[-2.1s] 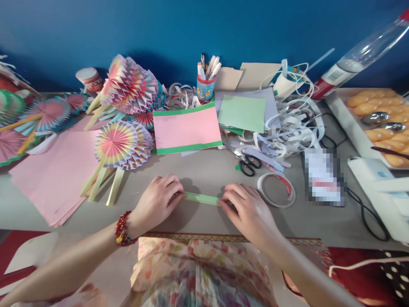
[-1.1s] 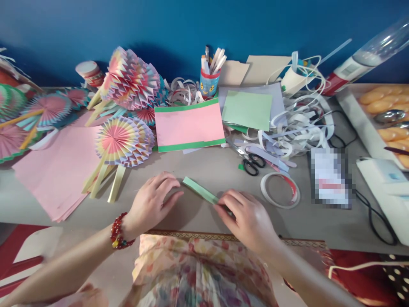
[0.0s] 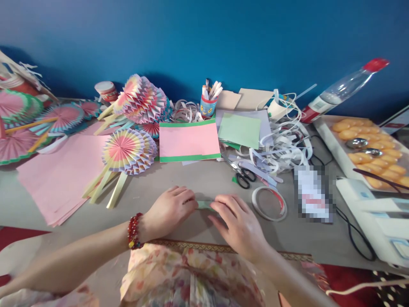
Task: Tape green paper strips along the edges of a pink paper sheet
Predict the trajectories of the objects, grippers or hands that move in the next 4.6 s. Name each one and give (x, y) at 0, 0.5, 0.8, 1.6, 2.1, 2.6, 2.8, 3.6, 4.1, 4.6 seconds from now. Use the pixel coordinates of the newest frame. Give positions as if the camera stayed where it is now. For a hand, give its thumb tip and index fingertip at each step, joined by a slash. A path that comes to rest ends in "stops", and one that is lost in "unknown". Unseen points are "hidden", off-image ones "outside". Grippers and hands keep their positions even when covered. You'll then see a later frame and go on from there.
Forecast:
folded light green paper strip: (203, 205) (201, 192) (198, 188) (194, 185) (194, 184) (193, 184) (194, 182) stops
left hand: (196, 208)/(195, 209) (190, 191)/(189, 192) (187, 192)/(185, 193) (184, 180)/(182, 182) (182, 178)/(180, 180) stops
right hand: (214, 214)/(208, 210) (213, 195)/(212, 198) (210, 193)/(210, 195) (206, 184)/(209, 183) (207, 183)/(208, 181) (208, 182)/(209, 183) (209, 180)/(208, 181) (207, 179)/(208, 179) stops

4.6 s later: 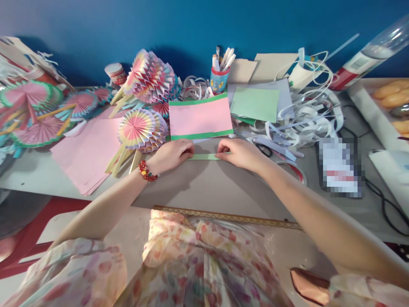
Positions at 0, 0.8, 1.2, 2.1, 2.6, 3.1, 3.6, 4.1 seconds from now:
left hand: (192, 153)/(191, 156) (192, 153)/(192, 156) (192, 153)/(192, 156) (194, 158)/(207, 158) (187, 164)/(196, 161) (181, 171)/(189, 156) (178, 171)/(189, 159) (179, 171)/(188, 160)
right hand: (217, 155)/(220, 155) (224, 155)/(224, 155) (224, 156)/(224, 155) (217, 159)/(212, 159) (228, 162)/(222, 161) (243, 165)/(226, 161) (240, 165)/(226, 159) (231, 159)/(226, 157)

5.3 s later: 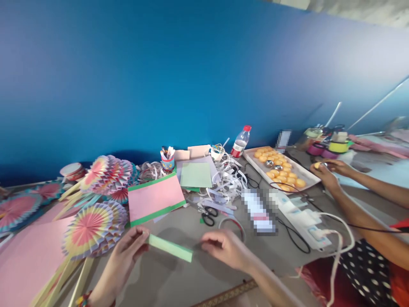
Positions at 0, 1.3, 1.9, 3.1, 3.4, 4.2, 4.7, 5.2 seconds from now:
folded light green paper strip: (170, 248) (173, 240) (159, 247) (164, 247) (157, 249) stops
utility knife: hidden (258, 181) (173, 232) (197, 244) (196, 245) (196, 249) stops
left hand: (148, 233)/(149, 235) (174, 241)/(182, 229) (163, 224)/(169, 224) (163, 254)/(171, 240) (173, 293)/(176, 244) stops
right hand: (206, 239)/(202, 240) (266, 184)/(263, 182) (183, 247)/(179, 246) (204, 246)/(195, 240) (203, 248)/(193, 242) (204, 250)/(195, 245) stops

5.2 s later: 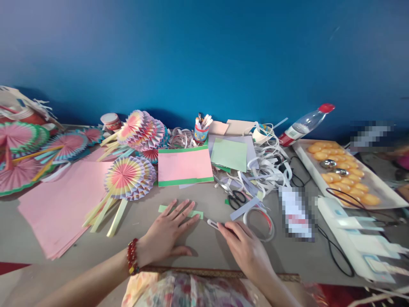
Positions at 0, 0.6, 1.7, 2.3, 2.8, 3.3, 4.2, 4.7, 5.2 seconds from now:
utility knife: (218, 226) (215, 226) (210, 226) (205, 225) (205, 227) (200, 224) (191, 222) (189, 223) (184, 221)
right hand: (228, 232)/(216, 224) (224, 233)/(213, 224) (218, 233)/(208, 223) (213, 232)/(203, 223) (212, 232)/(203, 224) (208, 232)/(200, 222) (197, 231)/(190, 221) (195, 230)/(187, 220) (191, 228)/(183, 221)

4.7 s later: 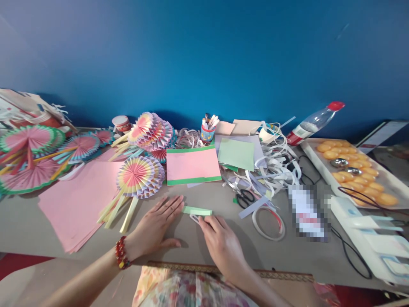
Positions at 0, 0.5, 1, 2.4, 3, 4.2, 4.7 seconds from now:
utility knife: (199, 221) (194, 220) (188, 219) (183, 219) stops
right hand: (205, 228)/(197, 219) (201, 226)/(193, 219) (196, 227)/(188, 218) (187, 226)/(182, 218) stops

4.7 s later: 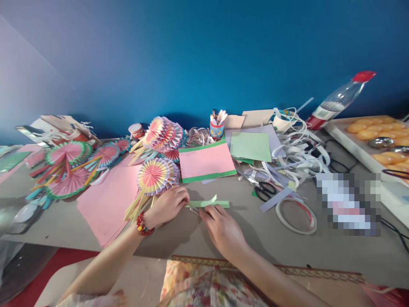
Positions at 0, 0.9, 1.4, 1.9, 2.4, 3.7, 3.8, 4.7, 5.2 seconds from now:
utility knife: (199, 212) (200, 228) (236, 217) (243, 214) (247, 211) (251, 211) (249, 211) (245, 211) (244, 212)
thin light green paper sliver: (205, 202) (202, 207) (205, 172) (197, 155) (189, 139) stops
left hand: (187, 199)/(187, 205) (187, 200)/(187, 206) (189, 154)/(192, 156) (201, 137)/(205, 131) (209, 206)/(212, 203) (211, 211)/(216, 203) (209, 208)/(216, 202) (211, 206)/(215, 205) (221, 228)/(229, 212)
right hand: (207, 220)/(199, 213) (210, 233)/(199, 228) (248, 223)/(236, 215) (252, 222)/(242, 212) (254, 218)/(247, 208) (257, 218)/(251, 208) (257, 218)/(250, 209) (260, 218)/(244, 211) (259, 219)/(241, 211)

